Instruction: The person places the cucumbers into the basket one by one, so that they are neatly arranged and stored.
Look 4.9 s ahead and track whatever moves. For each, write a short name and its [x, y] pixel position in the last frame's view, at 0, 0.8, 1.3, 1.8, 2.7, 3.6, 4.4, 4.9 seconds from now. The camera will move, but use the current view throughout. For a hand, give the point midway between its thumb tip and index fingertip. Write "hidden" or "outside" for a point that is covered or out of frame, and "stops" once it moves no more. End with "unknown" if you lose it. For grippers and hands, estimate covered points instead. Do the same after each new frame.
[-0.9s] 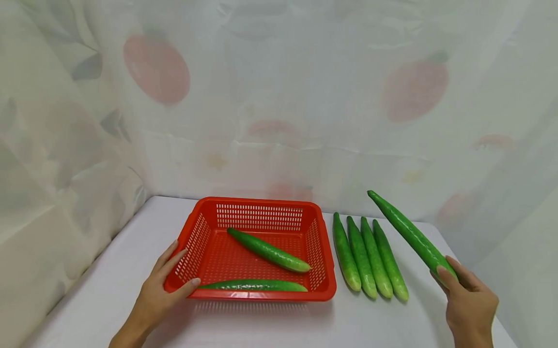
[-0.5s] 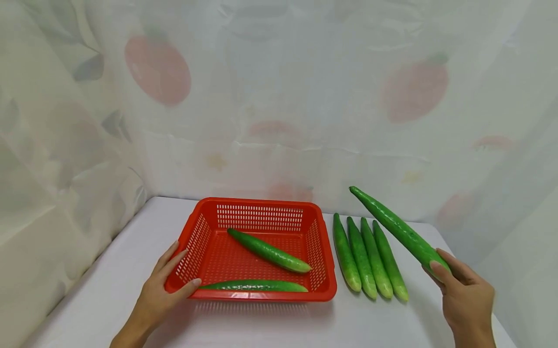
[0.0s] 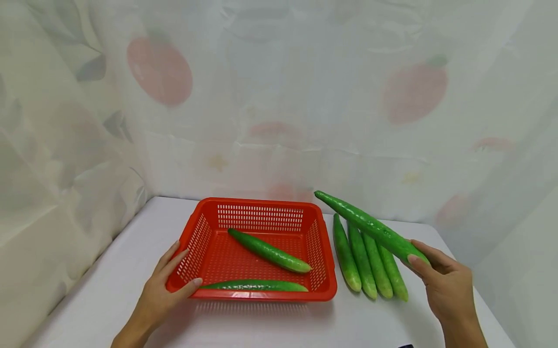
green cucumber: [375, 227] [314, 232] [281, 244] [258, 257] [253, 268] [261, 264] stops
right hand: [407, 251] [345, 245] [311, 251] [282, 256] [276, 263] [284, 250] [334, 249] [373, 250]

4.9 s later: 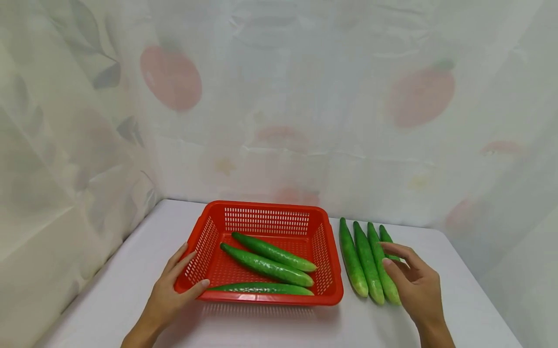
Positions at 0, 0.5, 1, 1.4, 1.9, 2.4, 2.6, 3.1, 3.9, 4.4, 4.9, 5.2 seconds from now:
green cucumber: [392, 254] [392, 254] [392, 254] [392, 254] [392, 254] [396, 264] [397, 264] [405, 263] [408, 251] [401, 238] [385, 228] [373, 223]
right hand: [380, 254] [401, 257] [409, 260] [407, 267] [400, 274] [399, 277] [403, 281] [418, 279] [424, 270] [419, 256] [409, 246] [397, 240]

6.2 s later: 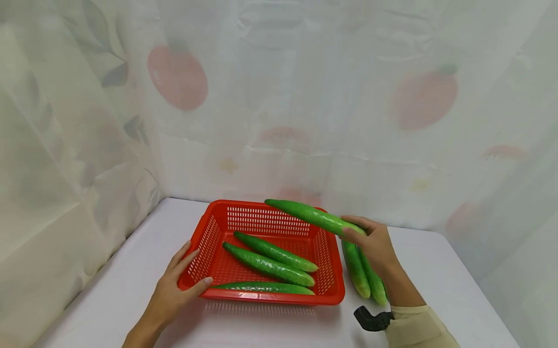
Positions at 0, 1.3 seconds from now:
green cucumber: [316, 217] [285, 228]
right hand: [337, 224] [298, 223]

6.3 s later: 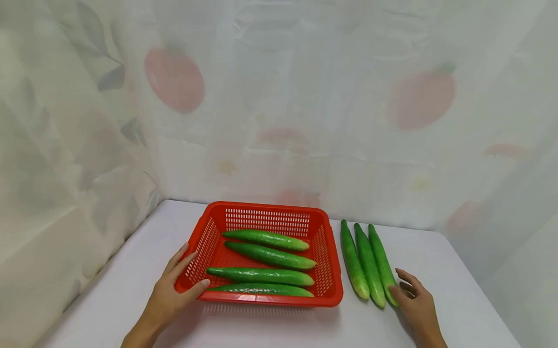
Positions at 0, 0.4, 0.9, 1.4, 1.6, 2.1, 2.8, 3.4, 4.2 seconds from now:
green cucumber: [384, 266] [383, 262] [394, 263] [401, 261] [402, 260] [399, 249] [383, 233] [356, 226] [305, 230]
right hand: [388, 278] [389, 282] [408, 280] [415, 279] [418, 279] [416, 270] [410, 255] [387, 242] [337, 236]

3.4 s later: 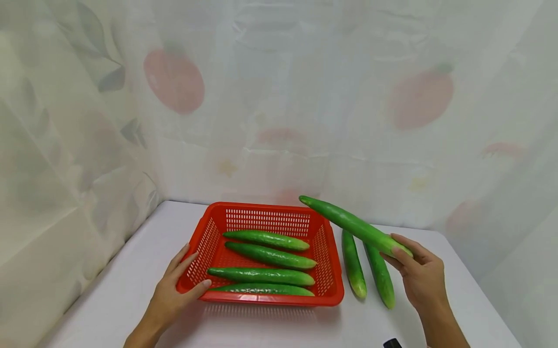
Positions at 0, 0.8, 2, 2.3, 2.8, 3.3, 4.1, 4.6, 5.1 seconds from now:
green cucumber: [357, 226] [306, 229] [267, 254] [267, 258] stops
right hand: [387, 242] [338, 235] [289, 249] [287, 252] [290, 246] [292, 243] [323, 239] [353, 241] [382, 245]

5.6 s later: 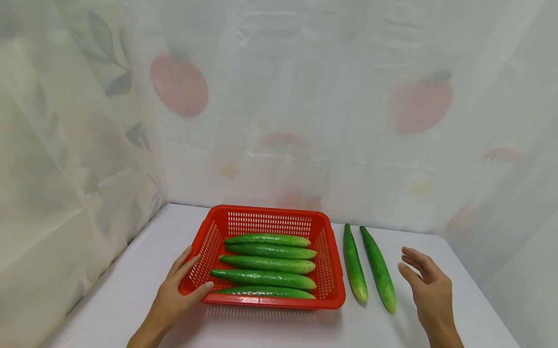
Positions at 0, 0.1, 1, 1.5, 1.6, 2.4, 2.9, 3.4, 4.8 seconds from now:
green cucumber: [379, 269] [379, 269] [379, 269] [379, 269] [379, 269] [380, 266] [384, 266] [387, 266] [377, 238]
right hand: [396, 257] [397, 259] [393, 273] [387, 281] [385, 281] [385, 288] [396, 287] [407, 285] [407, 261]

